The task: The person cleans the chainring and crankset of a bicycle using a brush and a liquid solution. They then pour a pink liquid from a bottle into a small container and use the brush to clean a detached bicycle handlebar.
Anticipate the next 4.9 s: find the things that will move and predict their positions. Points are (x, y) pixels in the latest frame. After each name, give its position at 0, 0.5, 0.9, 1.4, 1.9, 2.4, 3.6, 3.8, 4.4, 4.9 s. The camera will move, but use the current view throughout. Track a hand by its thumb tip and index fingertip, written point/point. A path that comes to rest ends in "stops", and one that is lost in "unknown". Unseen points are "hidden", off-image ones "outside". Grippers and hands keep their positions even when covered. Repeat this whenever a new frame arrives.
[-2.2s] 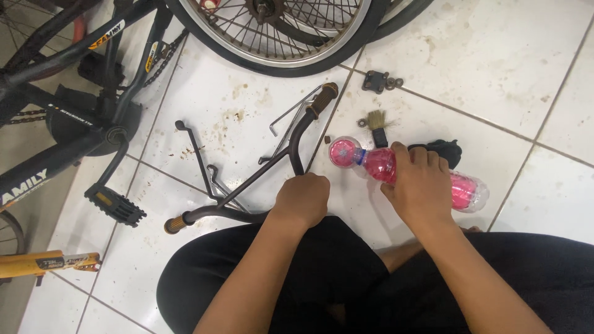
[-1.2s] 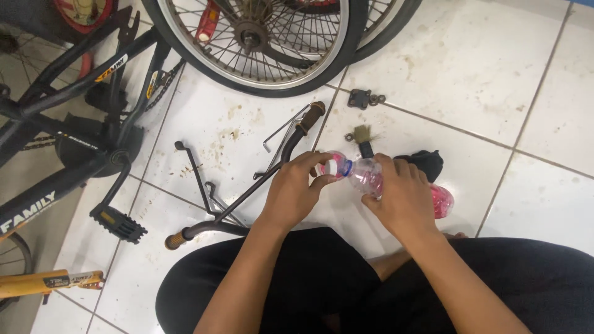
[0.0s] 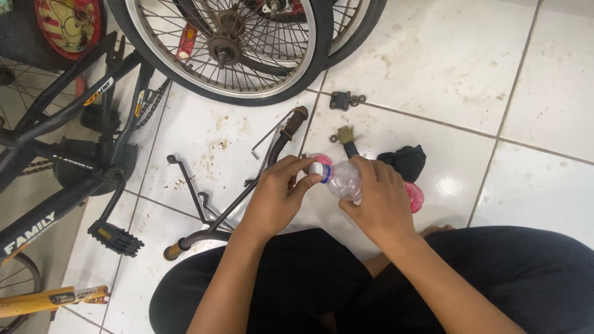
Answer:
clear plastic bottle of pink liquid with white cap: (368, 186) (364, 187) (375, 192) (374, 194) (364, 194) (365, 196) stops
left hand: (319, 176)/(317, 161) (342, 187)/(334, 160) (340, 192)/(342, 167) (342, 197)/(355, 178) (340, 195)/(342, 173) (332, 201)/(334, 179) (328, 211)/(335, 186) (331, 208)/(331, 180) (329, 205)/(329, 181) (328, 210)/(329, 188)
right hand: (346, 199)/(355, 161) (346, 203)/(374, 169) (349, 204)/(373, 171) (347, 211)/(371, 172) (343, 212)/(366, 172) (340, 211)/(361, 174) (335, 213)/(360, 177) (338, 211)/(362, 176) (338, 212)/(358, 172) (337, 215)/(358, 178)

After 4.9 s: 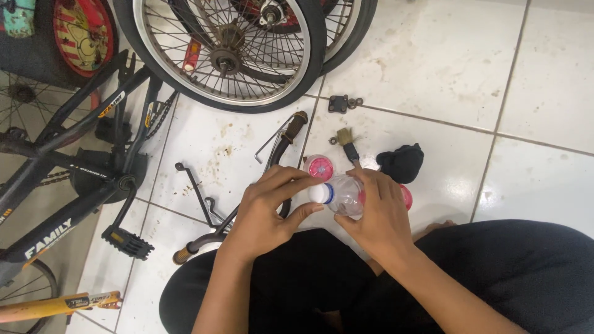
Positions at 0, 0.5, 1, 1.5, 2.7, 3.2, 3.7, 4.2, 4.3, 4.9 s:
left hand: (320, 203)/(321, 182) (328, 202)/(319, 181) (324, 200)/(313, 184) (324, 202)/(320, 181) (321, 206)/(321, 183) (320, 204)/(311, 184) (322, 207)/(314, 182) (311, 201)/(322, 202) (311, 203)/(325, 202) (329, 214)/(334, 196)
right hand: (335, 212)/(352, 175) (337, 211)/(353, 175) (338, 210)/(351, 174) (341, 208)/(350, 171) (338, 211)/(348, 173) (335, 210)/(346, 173) (338, 209)/(349, 172) (337, 212)/(350, 177) (337, 213)/(349, 179) (340, 226)/(349, 182)

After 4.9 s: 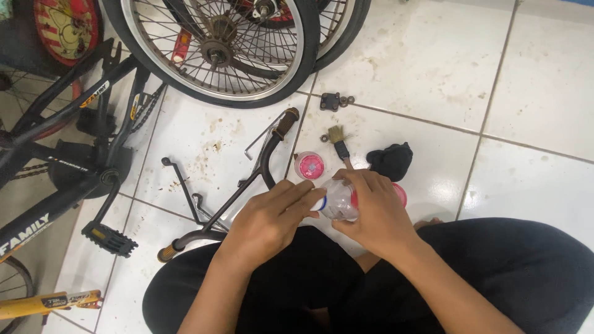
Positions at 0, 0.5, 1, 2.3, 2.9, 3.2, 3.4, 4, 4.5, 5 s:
clear plastic bottle of pink liquid with white cap: (355, 199) (360, 190) (398, 125) (409, 121) stops
black bicycle handlebar with brown grips: (243, 189) (243, 189) (243, 189) (243, 189) (243, 189) (243, 189) (243, 189) (243, 189) (241, 191) (243, 176)
black cloth rag: (390, 161) (390, 161) hidden (396, 153) (352, 212) (324, 217) (322, 222) (331, 221) stops
left hand: (320, 209)/(326, 191) (347, 231)/(332, 158) (405, 151)/(379, 100) (404, 159)/(387, 144) (336, 218)/(333, 211) (325, 234)/(319, 216) (319, 236)/(315, 221) (257, 216)/(247, 200) (248, 183)/(239, 188) (227, 186)/(237, 186)
right hand: (331, 222)/(340, 178) (344, 217)/(356, 167) (381, 140)/(397, 98) (389, 166)/(414, 140) (347, 209)/(367, 194) (330, 218)/(331, 198) (330, 220)/(324, 202) (281, 227)/(284, 201) (263, 217)/(278, 201) (282, 195)/(289, 174)

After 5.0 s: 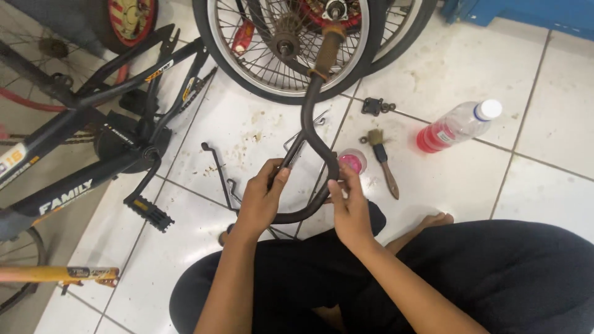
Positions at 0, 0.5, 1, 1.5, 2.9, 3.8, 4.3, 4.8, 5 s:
black bicycle handlebar with brown grips: (295, 161) (286, 158) (288, 159) (289, 158) (297, 151) (297, 152) (296, 152) stops
wooden-handled paintbrush: (382, 161) (382, 161) (383, 161) (402, 156) (369, 159) (391, 157) (371, 178) (373, 187) (373, 185)
left hand: (283, 166)/(288, 169) (272, 169)/(284, 182) (275, 167)/(287, 181) (288, 170)/(291, 182) (292, 160)/(299, 172) stops
right hand: (334, 181)/(339, 164) (381, 178)/(379, 180) (386, 177)/(399, 177) (410, 170)/(415, 172) (369, 160)/(369, 155) (415, 151)/(404, 156) (391, 184)/(385, 183) (397, 189)/(386, 194) (400, 184)/(389, 187)

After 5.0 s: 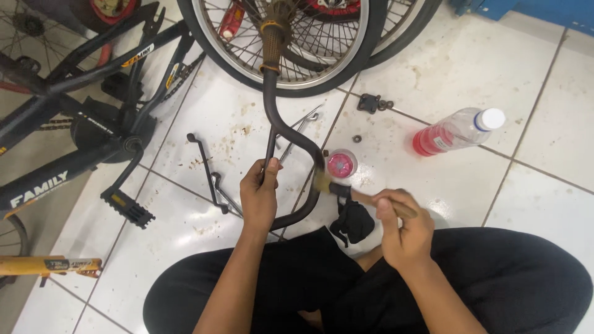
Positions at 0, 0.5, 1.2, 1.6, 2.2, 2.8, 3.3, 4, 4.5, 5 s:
black bicycle handlebar with brown grips: (278, 150) (276, 146) (276, 147) (271, 144) (269, 143) (266, 142) (265, 144) (264, 142) (262, 143) (267, 143)
wooden-handled paintbrush: (359, 197) (388, 182) (378, 176) (329, 203) (341, 197) (320, 221) (335, 196) (338, 202) (334, 211) (338, 202)
left hand: (272, 159)/(282, 171) (271, 155)/(281, 168) (272, 155)/(280, 168) (267, 152)/(274, 167) stops
right hand: (387, 198)/(376, 200) (414, 193)/(402, 199) (396, 182)/(389, 182) (338, 234)/(335, 217) (355, 222)/(353, 207) (336, 238)/(327, 224) (353, 224)/(345, 211) (355, 225)/(348, 213) (355, 230)/(351, 214) (356, 223)/(351, 210)

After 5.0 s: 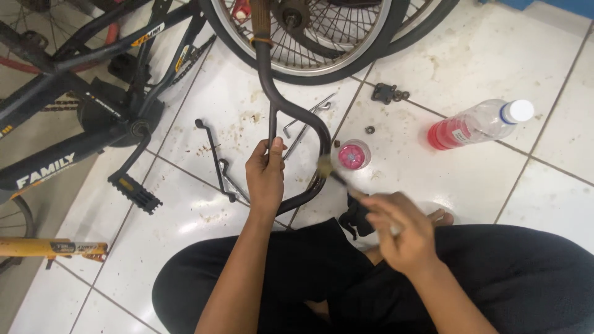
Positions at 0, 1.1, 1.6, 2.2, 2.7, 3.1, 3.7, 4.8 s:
black bicycle handlebar with brown grips: (281, 130) (287, 104) (313, 86) (322, 136) (320, 174) (322, 185) (309, 155) (319, 156)
wooden-handled paintbrush: (355, 192) (384, 162) (399, 166) (446, 159) (391, 142) (397, 168) (384, 148) (428, 140)
small clear cup with pink contents: (353, 155) (353, 155) (353, 155) (353, 155) (353, 155) (353, 155) (353, 155) (420, 132)
left hand: (277, 139)/(285, 153) (281, 106)/(287, 129) (308, 81)/(314, 109) (337, 125)/(328, 149) (322, 167)/(322, 176) (332, 182)/(329, 181) (306, 154)/(305, 161) (315, 155)/(314, 161)
right hand: (373, 214)/(368, 201) (382, 181)/(372, 186) (364, 188)/(368, 191) (404, 172)/(416, 193) (350, 163)/(375, 173) (356, 181)/(377, 192) (369, 159)/(375, 164) (414, 151)/(429, 155)

